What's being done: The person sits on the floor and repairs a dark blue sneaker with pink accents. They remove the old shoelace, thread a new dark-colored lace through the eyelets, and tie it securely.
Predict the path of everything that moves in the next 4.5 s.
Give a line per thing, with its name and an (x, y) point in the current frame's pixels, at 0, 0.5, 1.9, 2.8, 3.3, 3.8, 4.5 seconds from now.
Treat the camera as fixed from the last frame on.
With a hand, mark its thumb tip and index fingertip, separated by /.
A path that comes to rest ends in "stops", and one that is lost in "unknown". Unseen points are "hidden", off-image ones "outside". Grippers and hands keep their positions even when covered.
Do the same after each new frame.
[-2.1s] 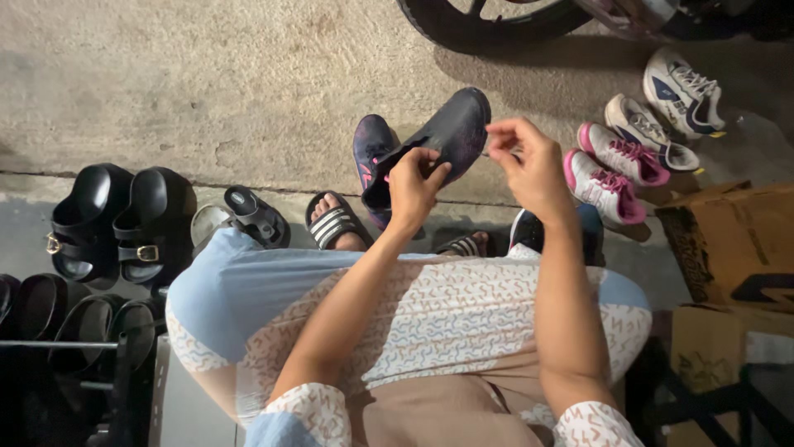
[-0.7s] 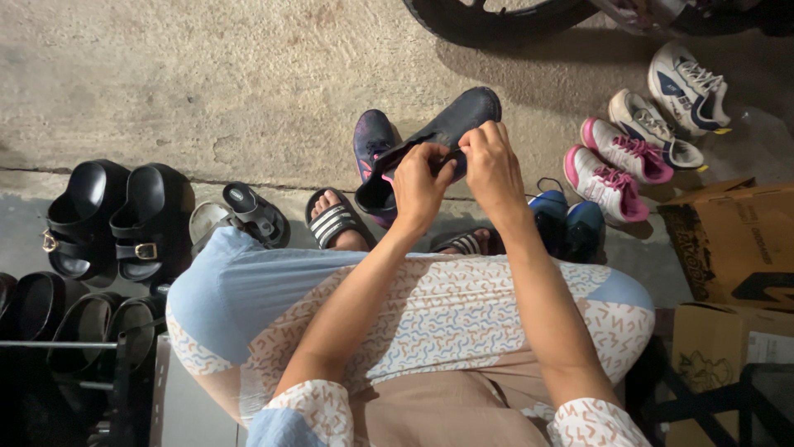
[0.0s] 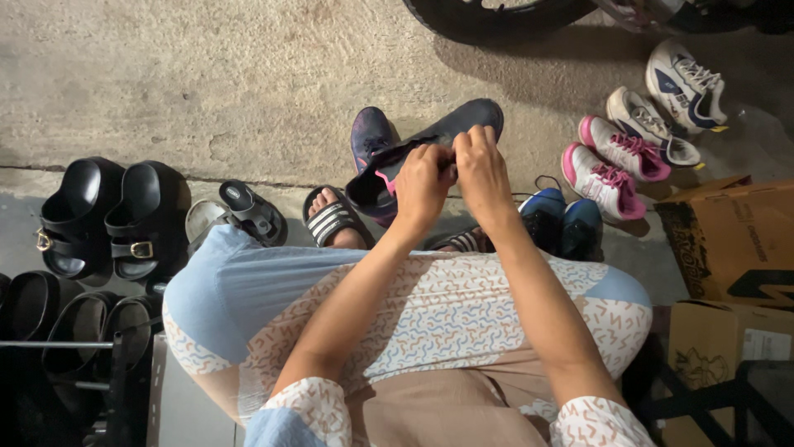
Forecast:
dark blue sneaker with pink accents: (426, 151) (429, 146) (447, 149) (444, 149) (440, 150) (442, 150) (448, 142)
left hand: (452, 169)/(447, 155) (445, 162)/(438, 155) (450, 159)/(452, 154) (455, 162)/(451, 155) (451, 163)/(448, 157) (446, 158)/(444, 152) (447, 154)/(466, 146)

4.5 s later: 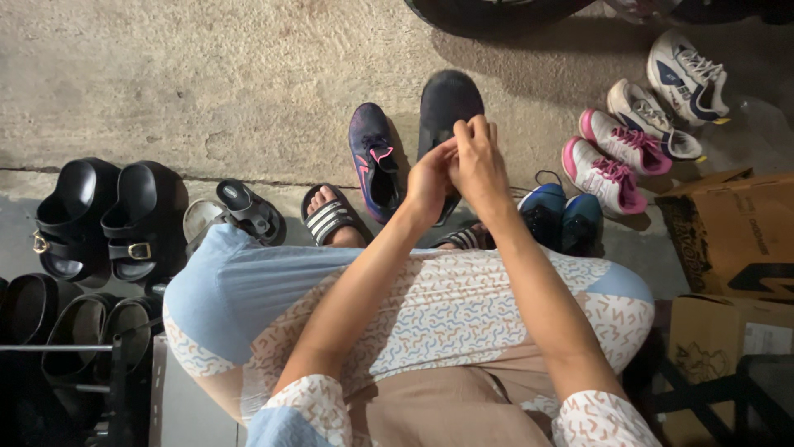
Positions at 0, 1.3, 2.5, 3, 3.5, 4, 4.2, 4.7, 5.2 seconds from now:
dark blue sneaker with pink accents: (444, 139) (446, 141) (443, 157) (452, 170) (449, 159) (448, 153) (447, 158) (454, 163) (451, 157)
dark shoelace: hidden (492, 166) (489, 170) (492, 180) (489, 142) (493, 176) (490, 175) (485, 138) (485, 129)
left hand: (444, 152)/(463, 143) (434, 156)/(447, 124) (422, 128)/(467, 143) (444, 142)/(463, 159) (443, 141)/(459, 151) (431, 133)/(458, 147) (437, 134)/(463, 146) (453, 129)/(473, 152) (448, 129)/(467, 142)
right hand: (461, 154)/(459, 135) (480, 127)/(482, 104) (488, 126)/(485, 121) (490, 133)/(490, 127) (482, 146)/(482, 121) (494, 133)/(490, 121) (487, 143)/(491, 125) (484, 142)/(485, 127) (491, 138)/(491, 128)

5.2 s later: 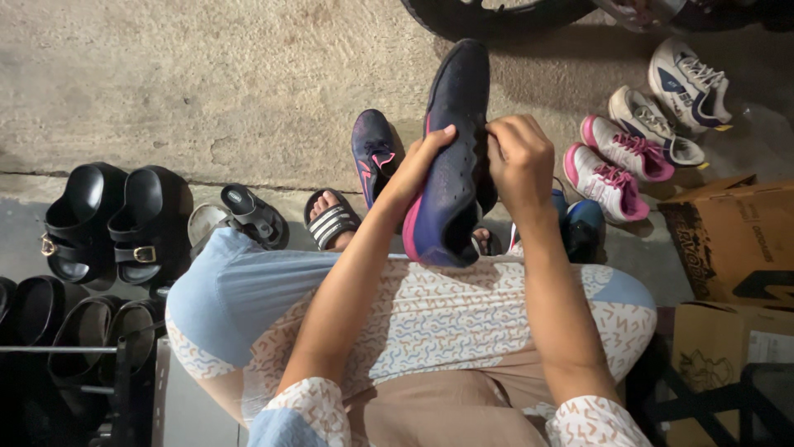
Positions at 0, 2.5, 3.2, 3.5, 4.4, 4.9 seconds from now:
dark blue sneaker with pink accents: (452, 156) (421, 142) (451, 151) stops
dark shoelace: (485, 129) (488, 166) (467, 143) (466, 146) stops
left hand: (449, 129)/(468, 142) (416, 126)/(429, 135) (440, 139)/(454, 135) (441, 142)/(449, 129) (439, 140)/(450, 129) (445, 137)/(459, 147)
right hand: (491, 138)/(491, 128) (792, 245)/(776, 244) (469, 144)/(469, 140) (466, 145)/(469, 140) (462, 152)/(461, 147) (463, 149)/(462, 148)

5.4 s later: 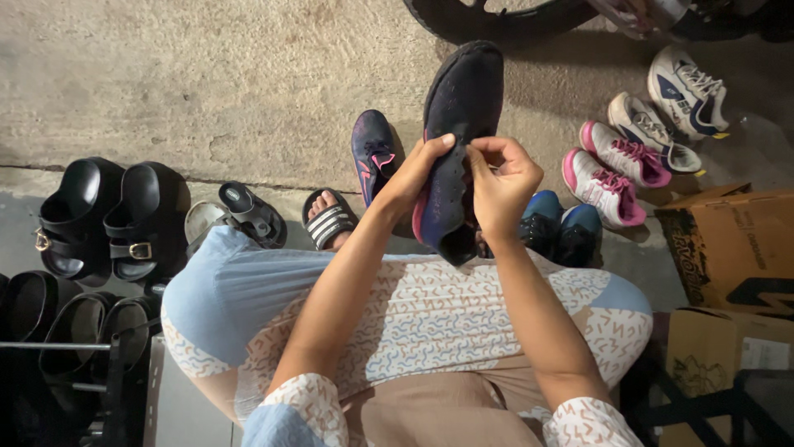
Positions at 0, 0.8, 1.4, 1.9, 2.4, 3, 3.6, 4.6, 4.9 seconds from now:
dark blue sneaker with pink accents: (455, 154) (453, 148) (421, 180) (422, 140) (481, 118) (444, 169) (442, 186) stops
dark shoelace: (468, 148) (469, 139) (548, 150) (528, 142) (512, 136) (565, 114) (509, 123) (540, 75) (540, 85)
left hand: (449, 139)/(463, 147) (459, 141)/(437, 108) (429, 157)/(412, 147) (432, 119)/(404, 90) (472, 107)/(457, 69) (431, 134)/(446, 156) (475, 157)/(467, 137) (470, 59)/(470, 76) (481, 77)/(478, 90)
right hand: (469, 146)/(472, 146) (471, 136)/(479, 134) outside unknown

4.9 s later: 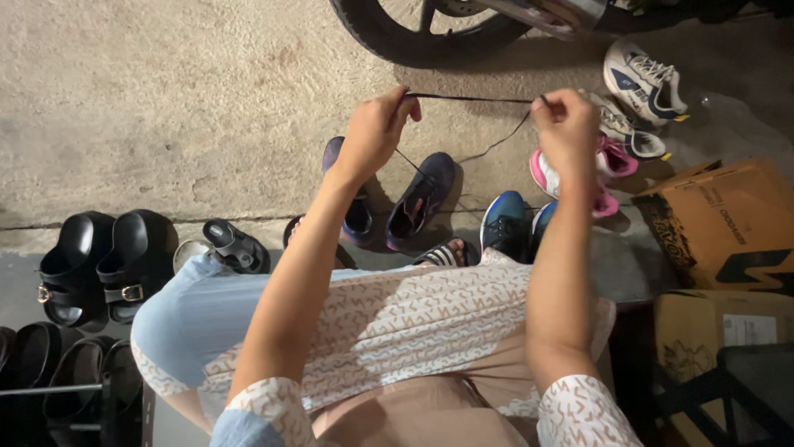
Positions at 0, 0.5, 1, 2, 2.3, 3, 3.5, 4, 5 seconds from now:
dark blue sneaker with pink accents: (421, 201) (421, 201) (421, 201) (421, 201) (421, 201) (421, 201) (421, 201) (421, 201) (409, 218)
dark shoelace: (471, 99) (423, 108) (423, 152) (415, 128) (407, 118) (409, 117) (412, 120) (411, 121) (385, 92)
left hand: (410, 99)/(412, 111) (421, 115)/(415, 112) (410, 108)/(425, 100) (416, 101)/(415, 93) (425, 118)/(425, 110) (413, 116)/(417, 112) (416, 121)/(419, 116) (414, 121)/(417, 119) (380, 92)/(387, 89)
right hand: (534, 102)/(542, 99) (420, 114)/(426, 99) (440, 109)/(440, 109) (412, 188)/(416, 190) (371, 199)/(374, 199) (397, 165)/(395, 157) (412, 150)/(411, 147) (401, 144)/(402, 136) (389, 176)/(389, 175)

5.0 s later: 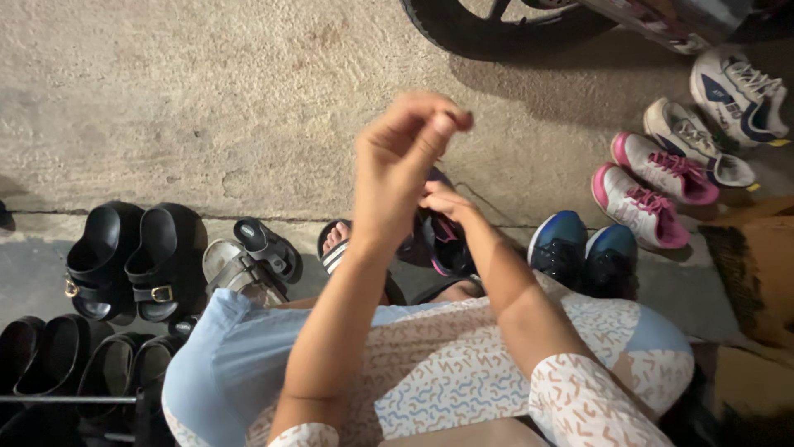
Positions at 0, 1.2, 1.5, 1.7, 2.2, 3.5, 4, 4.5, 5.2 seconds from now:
dark blue sneaker with pink accents: (444, 226) (439, 217) (439, 218) (438, 220) (432, 221) (435, 214) (433, 213) (431, 214) (434, 223)
dark shoelace: (454, 124) (464, 105) (505, 18) (505, 21) (448, 116) (581, 26) (620, 50) (609, 44) (616, 16)
left hand: (448, 126)/(456, 120) (497, 37)/(509, 29) (497, 40)/(507, 31) (497, 43)/(509, 34) (481, 11)/(495, 14) (609, 24)/(592, 13) (612, 61)/(607, 46) (600, 54)/(595, 44) (604, 35)/(589, 24)
right hand: (426, 178)/(426, 176) (423, 183)/(422, 175) (426, 186)/(421, 175) (423, 187)/(417, 174) (419, 191)/(420, 191) (426, 194)/(429, 184) (414, 194)/(419, 180) (414, 195)/(418, 180) (434, 199)/(433, 189)

